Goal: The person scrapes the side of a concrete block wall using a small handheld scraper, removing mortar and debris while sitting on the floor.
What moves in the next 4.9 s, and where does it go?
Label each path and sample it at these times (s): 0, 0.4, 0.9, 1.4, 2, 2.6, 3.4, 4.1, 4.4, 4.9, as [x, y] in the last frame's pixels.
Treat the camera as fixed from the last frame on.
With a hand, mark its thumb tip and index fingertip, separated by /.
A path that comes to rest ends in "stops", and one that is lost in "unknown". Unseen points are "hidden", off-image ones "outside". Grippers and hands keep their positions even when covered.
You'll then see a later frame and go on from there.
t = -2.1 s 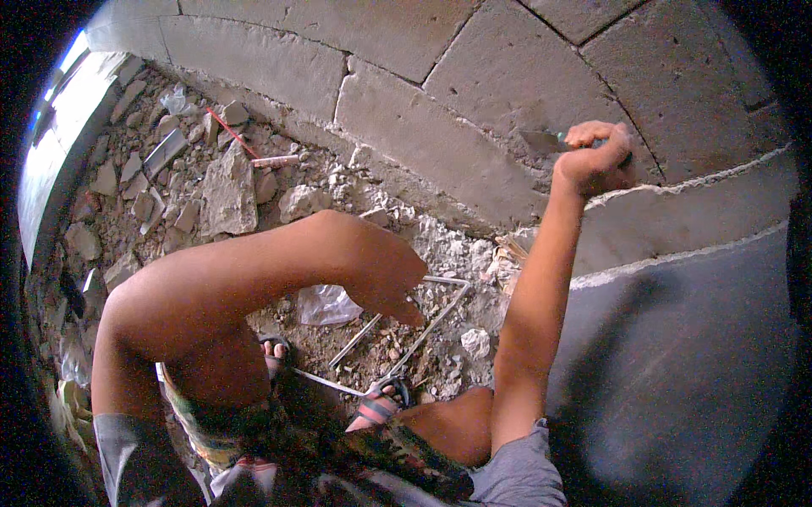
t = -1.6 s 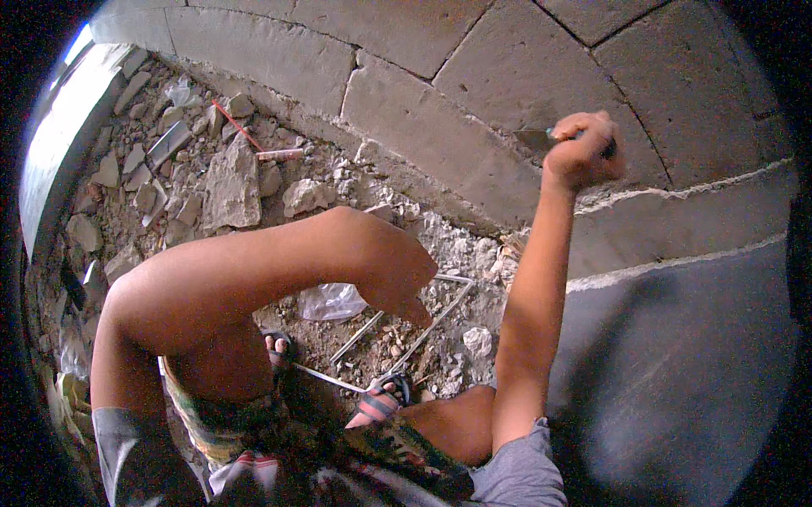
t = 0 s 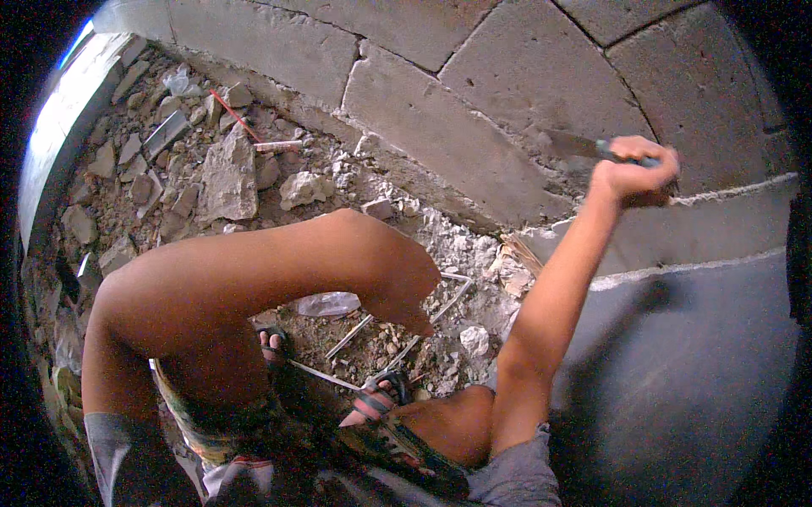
small scraper with teal handle: [603, 150] [618, 160] [639, 185] [625, 176] [606, 170] [610, 172] [615, 164] [611, 163] [608, 164] [604, 162]
left hand: [429, 331]/[397, 295] [432, 331]/[400, 288] [421, 327]/[383, 286] [422, 330]/[409, 279] [424, 318]/[393, 273] [428, 318]/[396, 277] [429, 316]/[399, 274] stops
right hand: [660, 144]/[641, 158] [670, 155]/[651, 169] [692, 175]/[680, 193] [659, 162]/[647, 181] [651, 149]/[637, 166] [651, 153]/[637, 169] [655, 152]/[641, 168] [649, 154]/[638, 170] stops

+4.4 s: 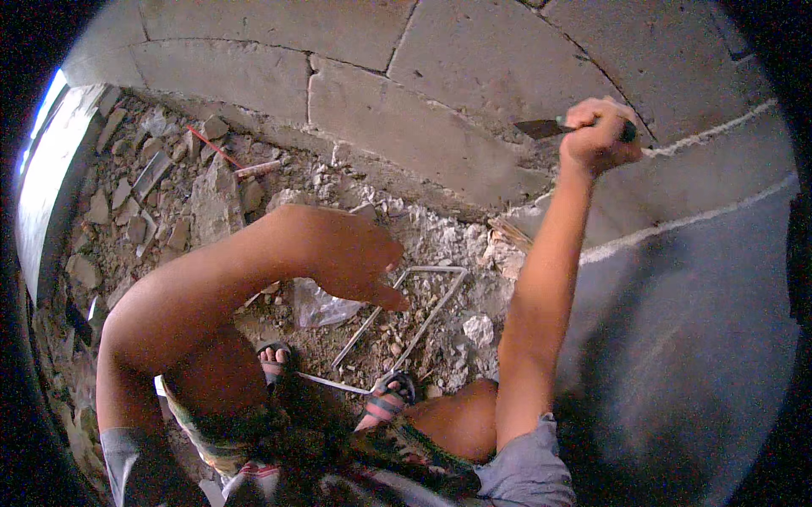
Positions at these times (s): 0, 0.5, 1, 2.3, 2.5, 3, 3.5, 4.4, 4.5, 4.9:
small scraper with teal handle: [565, 125] [561, 124] [563, 127] [572, 131] [577, 135] [558, 119] [577, 137] [585, 137] [592, 141] [575, 135]
left hand: [403, 310]/[373, 269] [400, 311]/[371, 270] [394, 309]/[367, 271] [392, 307]/[367, 269] [391, 306]/[367, 265] [386, 307]/[370, 270] [403, 296]/[370, 264] [387, 303]/[366, 264] [387, 305]/[365, 265] [386, 312]/[364, 268]
right hand: [604, 104]/[593, 124] [606, 102]/[592, 124] [606, 105]/[596, 126] [611, 112]/[598, 127] [614, 111]/[600, 128] [595, 105]/[581, 117] [607, 123]/[593, 140] [643, 110]/[610, 125] [651, 123]/[621, 136] [627, 118]/[603, 132]

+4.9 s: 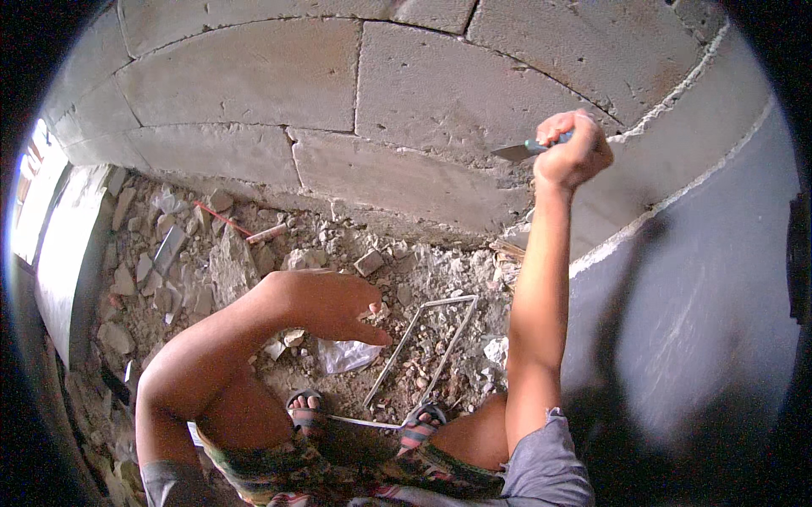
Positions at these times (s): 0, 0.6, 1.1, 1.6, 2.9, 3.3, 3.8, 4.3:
left hand: [390, 347]/[370, 311] [395, 340]/[373, 309] [398, 344]/[376, 307] [397, 341]/[377, 308] [405, 354]/[382, 317] stops
right hand: [582, 113]/[561, 135] [589, 118]/[564, 139] [596, 115]/[577, 136] [568, 110]/[553, 132] [565, 117]/[545, 141] [575, 113]/[555, 138] stops

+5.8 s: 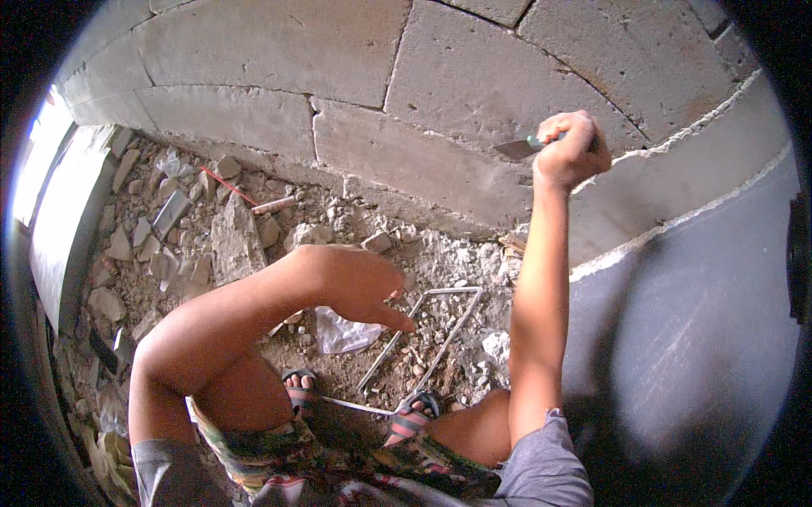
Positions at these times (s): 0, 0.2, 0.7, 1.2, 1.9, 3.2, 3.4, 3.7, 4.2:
small scraper with teal handle: [535, 143] [538, 144] [584, 149] [580, 155] [572, 153] [555, 153] [568, 152] stops
right hand: [584, 114]/[559, 134] [576, 115]/[560, 138] [632, 116]/[610, 146] [625, 123]/[609, 148] [616, 123]/[601, 150] [592, 118]/[582, 140] [600, 121]/[588, 145] [595, 119]/[584, 139] [592, 119]/[581, 138]

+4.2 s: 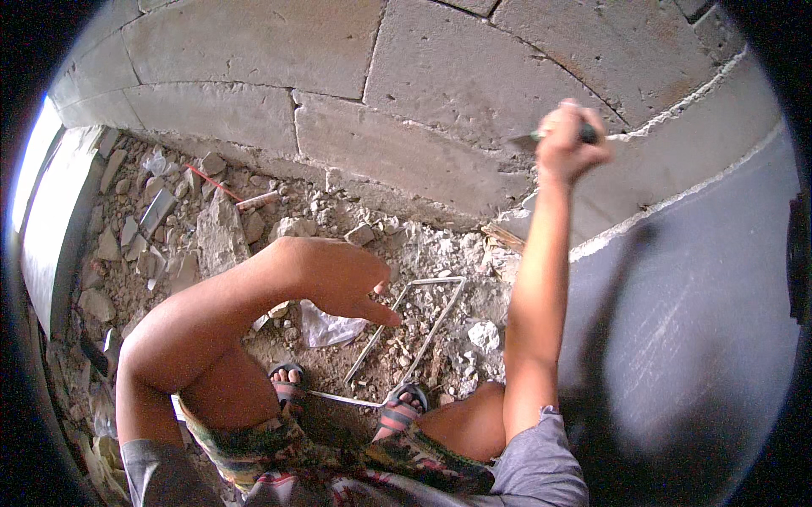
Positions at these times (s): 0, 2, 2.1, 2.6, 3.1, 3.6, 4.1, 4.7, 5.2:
small scraper with teal handle: [538, 137] [519, 133] [537, 129] [538, 130] [525, 130] [521, 127] [510, 133] [538, 130] [531, 131]
right hand: [567, 100]/[556, 120] [555, 95]/[544, 115] [569, 92]/[556, 113] [577, 94]/[562, 112] [562, 92]/[549, 116] [554, 89]/[543, 109] [540, 96]/[530, 113] [575, 97]/[564, 120] [566, 95]/[553, 113]

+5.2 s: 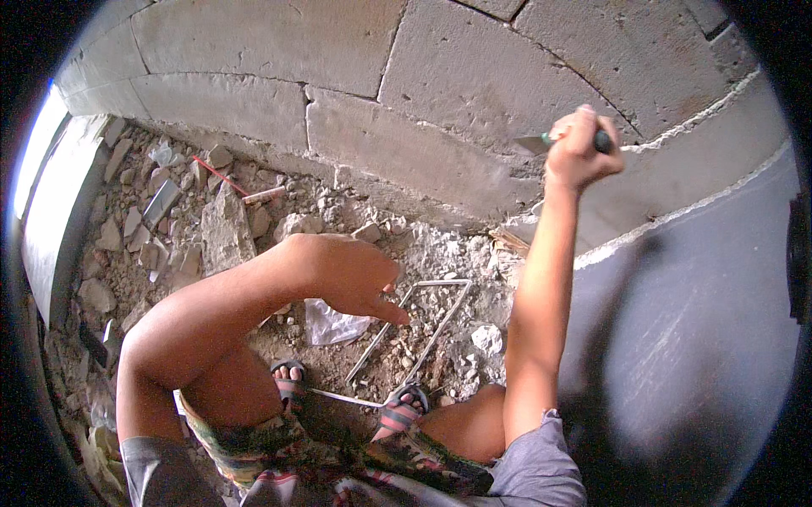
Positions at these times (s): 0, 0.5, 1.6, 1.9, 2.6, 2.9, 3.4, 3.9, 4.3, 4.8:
small scraper with teal handle: [549, 141] [545, 141] [547, 138] [538, 140] [548, 136] [554, 134] [526, 159] [541, 135] [530, 137] [538, 139]
right hand: [585, 106]/[572, 124] [583, 104]/[570, 123] [583, 104]/[572, 129] [574, 103]/[562, 120] [584, 103]/[568, 119] [592, 104]/[578, 124] [547, 113]/[542, 126] [578, 105]/[567, 127] [575, 105]/[561, 132] [582, 108]/[571, 137]

